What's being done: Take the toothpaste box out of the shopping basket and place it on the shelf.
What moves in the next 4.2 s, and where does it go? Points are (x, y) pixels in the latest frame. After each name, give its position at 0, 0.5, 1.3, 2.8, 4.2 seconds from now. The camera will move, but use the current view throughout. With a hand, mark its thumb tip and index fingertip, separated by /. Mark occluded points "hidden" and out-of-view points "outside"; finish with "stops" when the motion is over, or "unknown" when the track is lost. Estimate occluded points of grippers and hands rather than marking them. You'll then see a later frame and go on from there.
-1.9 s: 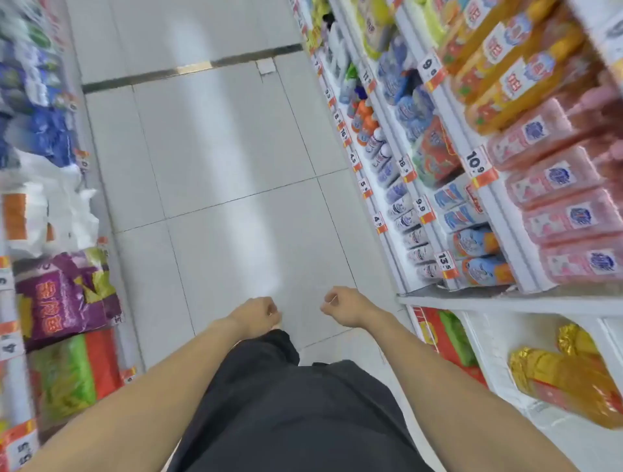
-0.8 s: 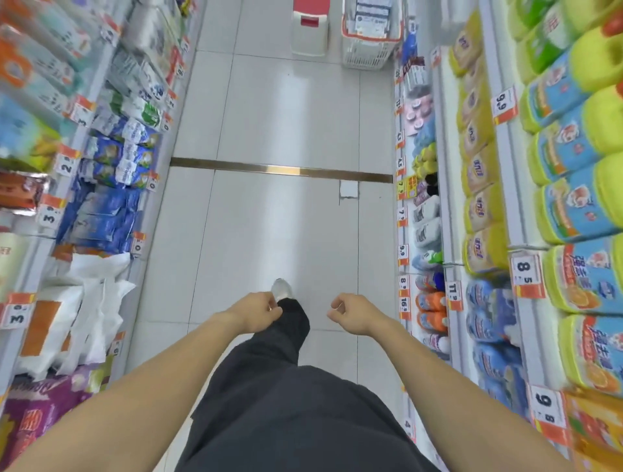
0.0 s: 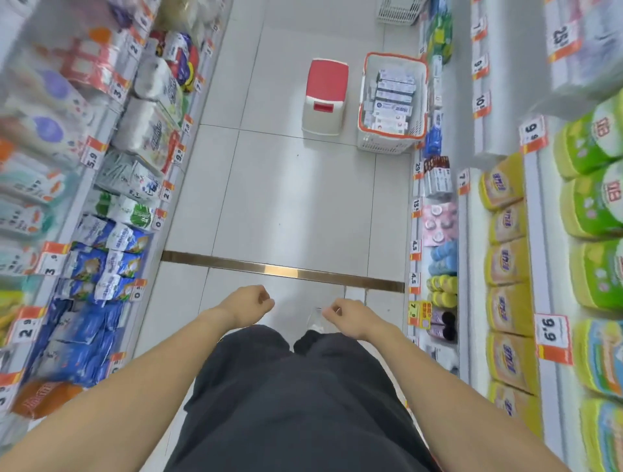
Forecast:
left hand: (271, 301)/(266, 303) (251, 152)/(249, 160) outside outside (396, 55)/(404, 57)
right hand: (323, 308)/(331, 317) (303, 158)/(309, 166) outside outside (388, 72)/(391, 79)

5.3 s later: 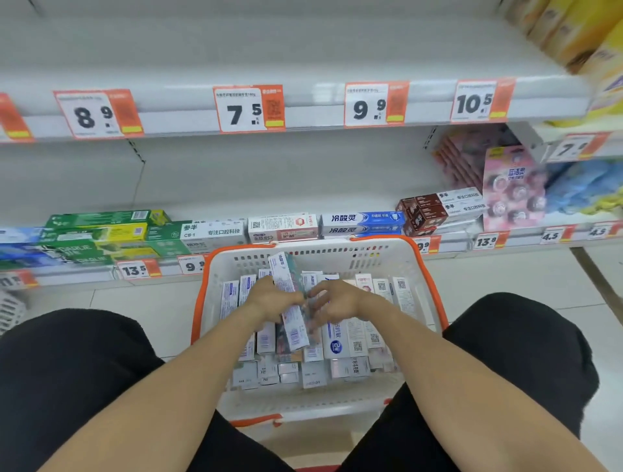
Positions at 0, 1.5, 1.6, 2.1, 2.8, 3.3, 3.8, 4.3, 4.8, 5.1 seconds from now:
white toothpaste box with green badge: (289, 300) (292, 305) (295, 305) (310, 268) (324, 117) (333, 84) outside (521, 54) (532, 62) (519, 75)
white toothpaste box with blue badge: (334, 328) (335, 348) (334, 350) (353, 240) (399, 2) (395, 81) (395, 81) (382, 81) stops
left hand: (302, 304)/(294, 292) (286, 279)/(269, 284) (288, 277)/(270, 279) (328, 227)/(319, 219) (333, 36)/(322, 47) outside/(318, 21) (478, 5)/outside (478, 73)/(458, 40) (476, 76)/(457, 45) (494, 71)/(489, 33)
right hand: (316, 325)/(313, 301) (332, 334)/(327, 289) (332, 338)/(326, 300) (358, 227)/(362, 178) (414, 5)/outside (402, 34)/(395, 12) outside (561, 57)/(557, 27) (574, 59)/(564, 37) (572, 83)/(583, 39)

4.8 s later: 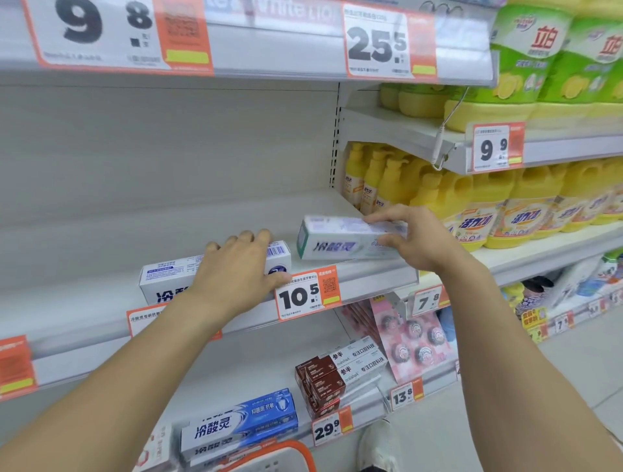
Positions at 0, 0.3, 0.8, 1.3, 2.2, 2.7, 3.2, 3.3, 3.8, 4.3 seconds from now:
white toothpaste box with green badge: (352, 238) (349, 247) (354, 249) (352, 248) (345, 252) stops
white toothpaste box with blue badge: (214, 274) (213, 275) (222, 274) (223, 272) (241, 271) stops
left hand: (292, 270)/(269, 240) (308, 262)/(297, 227) (313, 263)/(300, 240) (315, 263)/(302, 223) outside outside outside outside outside outside
right hand: (381, 239)/(365, 223) (390, 256)/(385, 219) (392, 264)/(398, 223) (384, 253)/(399, 213) outside outside outside outside outside outside

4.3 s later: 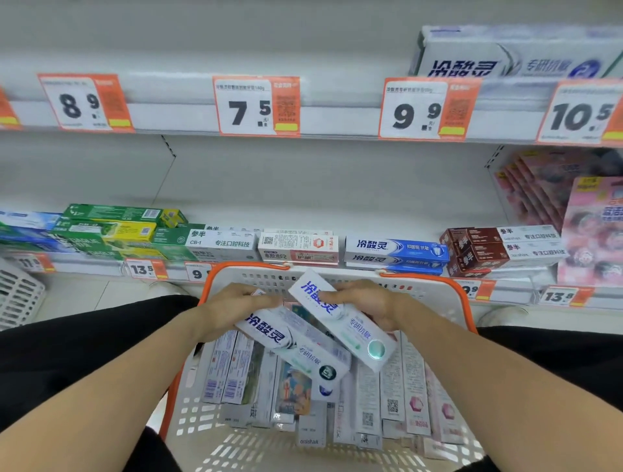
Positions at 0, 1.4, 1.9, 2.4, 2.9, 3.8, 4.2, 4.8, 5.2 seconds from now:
white toothpaste box with green badge: (343, 321) outside outside outside stops
white toothpaste box with green badge: (292, 341) outside outside (588, 25) (619, 30) (615, 35) (622, 33) (618, 31) outside
left hand: (283, 298)/(280, 303) outside outside outside outside outside/(619, 4) outside/(607, 32) (620, 91)/(601, 49) outside
right hand: (317, 301)/(315, 300) outside outside outside outside outside outside outside (614, 55)/(621, 23)

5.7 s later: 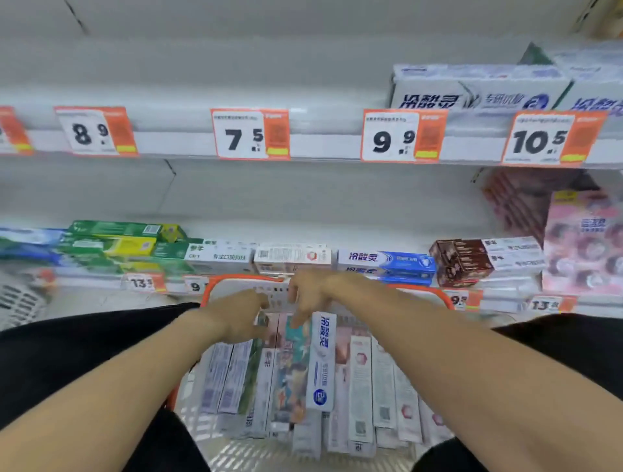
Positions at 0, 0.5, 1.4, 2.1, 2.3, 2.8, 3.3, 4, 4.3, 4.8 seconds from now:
white toothpaste box with blue badge: (321, 360) (321, 360) (315, 411) (317, 390) (314, 340) (354, 242) outside (431, 60) (456, 54) (456, 54)
white toothpaste box with blue badge: (237, 372) (246, 367) (249, 406) (240, 396) (263, 380) (294, 274) (356, 155) (337, 126) (359, 87) outside
left hand: (271, 328)/(268, 305) (258, 342)/(252, 308) (283, 370)/(268, 353) (272, 348)/(244, 345) (284, 319)/(270, 321) (327, 203)/(334, 191) (302, 37)/(308, 105) (262, 44)/(285, 101) outside/(285, 77) (407, 37)/outside
right hand: (291, 328)/(296, 304) (260, 351)/(257, 303) (311, 375)/(307, 339) (312, 373)/(306, 337) (304, 325)/(304, 297) (327, 169)/(335, 160) outside (460, 60)/(439, 49) (428, 0)/outside outside

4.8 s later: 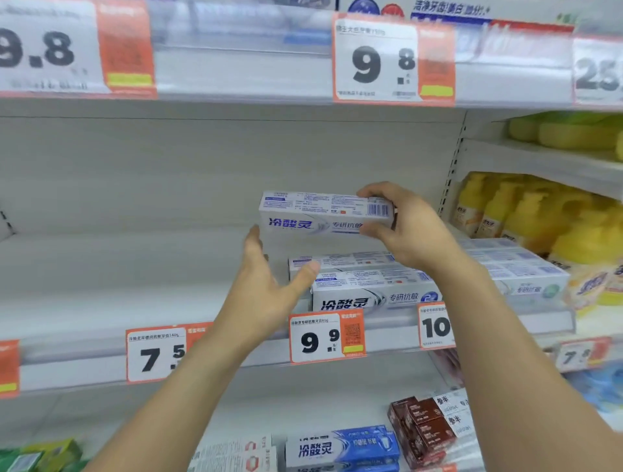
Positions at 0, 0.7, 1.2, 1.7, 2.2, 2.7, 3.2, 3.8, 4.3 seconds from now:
white toothpaste box with blue badge: (328, 214) (342, 244) (352, 246) (359, 249) (354, 249) (349, 248) (356, 249) (365, 258) (365, 258)
left hand: (315, 264)/(268, 221) (345, 300)/(303, 241) (347, 302)/(320, 246) (351, 304)/(308, 240) (352, 302)/(321, 241) (351, 305)/(319, 243) (351, 307)/(319, 242) outside outside
right hand: (363, 225)/(360, 194) (351, 275)/(352, 244) (348, 309)/(355, 247) (344, 323)/(355, 239) (343, 322)/(352, 244) (351, 323)/(354, 242) (351, 319)/(362, 246) outside outside

